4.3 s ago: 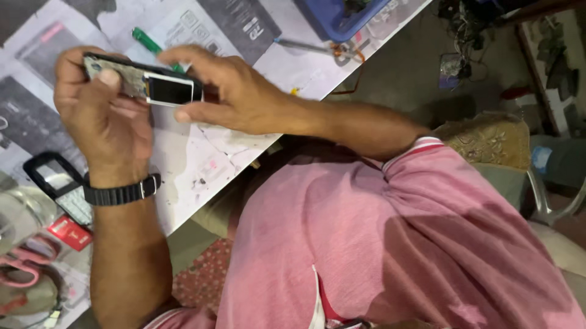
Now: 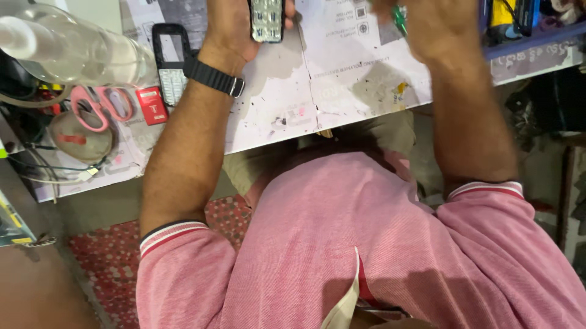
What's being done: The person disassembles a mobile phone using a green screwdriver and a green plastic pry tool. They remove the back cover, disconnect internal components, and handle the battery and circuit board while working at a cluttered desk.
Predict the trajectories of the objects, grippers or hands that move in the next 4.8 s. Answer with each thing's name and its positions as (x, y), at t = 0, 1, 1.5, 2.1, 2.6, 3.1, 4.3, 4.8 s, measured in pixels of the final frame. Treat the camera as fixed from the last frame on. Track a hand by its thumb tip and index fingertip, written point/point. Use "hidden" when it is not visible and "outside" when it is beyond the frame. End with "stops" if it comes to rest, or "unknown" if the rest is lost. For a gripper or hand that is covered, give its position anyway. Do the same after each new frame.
opened black keypad phone: (266, 16) (294, 19) (295, 21) (300, 18) (281, 14) (280, 9) (277, 5) (275, 7)
bright green cutter-style pry tool with white end: hidden outside outside outside outside outside (355, 0) outside
dark green tester screwdriver: (400, 20) hidden hidden hidden hidden outside stops
left hand: outside (314, 32)/(320, 11) (312, 33)/(322, 9) (314, 29)/(323, 4) outside outside outside outside
right hand: (389, 13)/(385, 7) outside outside outside outside outside outside outside

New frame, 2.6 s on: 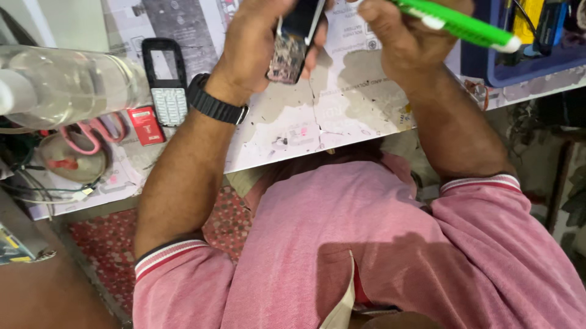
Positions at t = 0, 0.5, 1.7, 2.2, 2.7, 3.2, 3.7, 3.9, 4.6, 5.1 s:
opened black keypad phone: (295, 38) (293, 30) (290, 29) (288, 29) (287, 30) (295, 31) (287, 33) (296, 34) (301, 30) (307, 27)
bright green cutter-style pry tool with white end: (451, 22) (406, 17) (380, 37) (401, 4) outside (383, 40) (409, 23) (422, 15) (385, 11) (361, 8)
left hand: outside/(319, 17) outside outside outside outside outside/(304, 6) outside/(301, 4) outside/(311, 1) (299, 33)/(318, 7) (308, 32)/(323, 3)
right hand: (370, 2)/(375, 6) (345, 16)/(341, 10) (338, 6)/outside outside outside (340, 9)/(337, 14) outside outside/(352, 4) unknown

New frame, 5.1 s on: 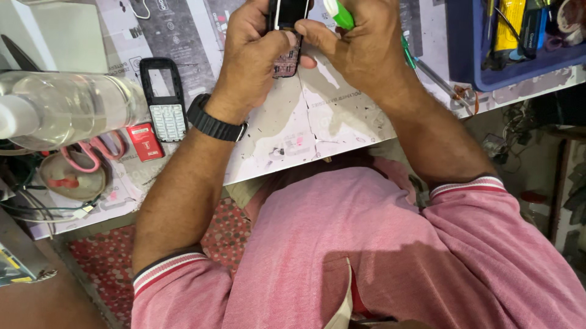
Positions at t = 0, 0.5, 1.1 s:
opened black keypad phone: (288, 33) (276, 31) (284, 28)
bright green cutter-style pry tool with white end: (340, 13) (347, 63) (338, 109)
left hand: (290, 38)/(303, 9) outside outside
right hand: (304, 23)/(321, 12) (294, 41)/(315, 24) (299, 64)/(306, 58)

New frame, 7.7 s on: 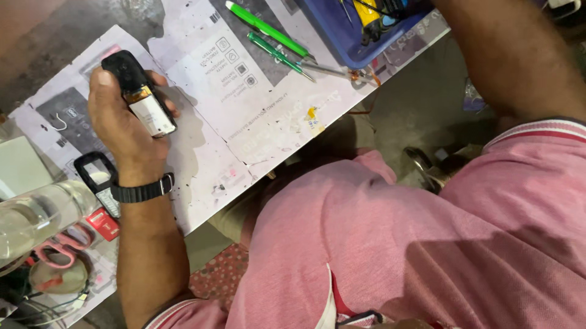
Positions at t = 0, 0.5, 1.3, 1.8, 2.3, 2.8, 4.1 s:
opened black keypad phone: (138, 93) (152, 105) (184, 102) (185, 97) stops
left hand: (101, 75)/(127, 66) (118, 84)/(147, 83) (173, 88)/(186, 86) (174, 84)/(188, 83) (178, 83)/(191, 84) (178, 83)/(192, 86) (180, 93)/(175, 68)

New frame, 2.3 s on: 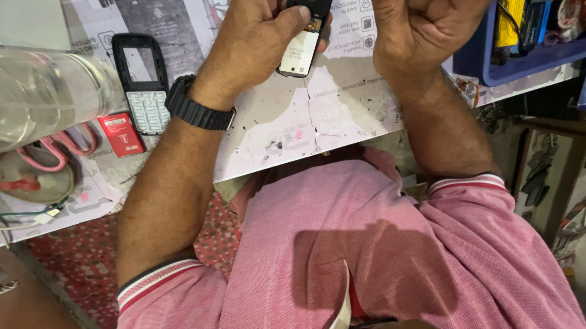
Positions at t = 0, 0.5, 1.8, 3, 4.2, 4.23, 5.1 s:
opened black keypad phone: (305, 32) (306, 33) (312, 32) (308, 33) (311, 30) (313, 30) (315, 40)
translucent yellow-green precision screwdriver: hidden hidden outside (371, 1) hidden hidden outside
left hand: (306, 10)/(318, 20) (306, 10)/(317, 23) (310, 25)/outside (306, 22)/(317, 5) (309, 23)/(322, 5) (310, 23)/(323, 6) (317, 35)/(328, 8)
right hand: outside outside outside (368, 3)/outside outside outside (352, 6)/(346, 2)

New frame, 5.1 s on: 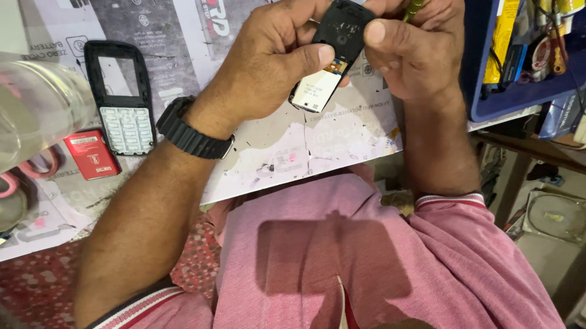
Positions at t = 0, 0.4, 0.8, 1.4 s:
translucent yellow-green precision screwdriver: (413, 9) (418, 7) (423, 14) (424, 8)
left hand: (334, 51)/(348, 23) (337, 53)/(349, 37) (334, 55)/(352, 24) (332, 50)/(349, 17)
right hand: (377, 27)/(368, 21) (385, 31)/(379, 12) (378, 40)/(370, 19) (377, 32)/(365, 22)

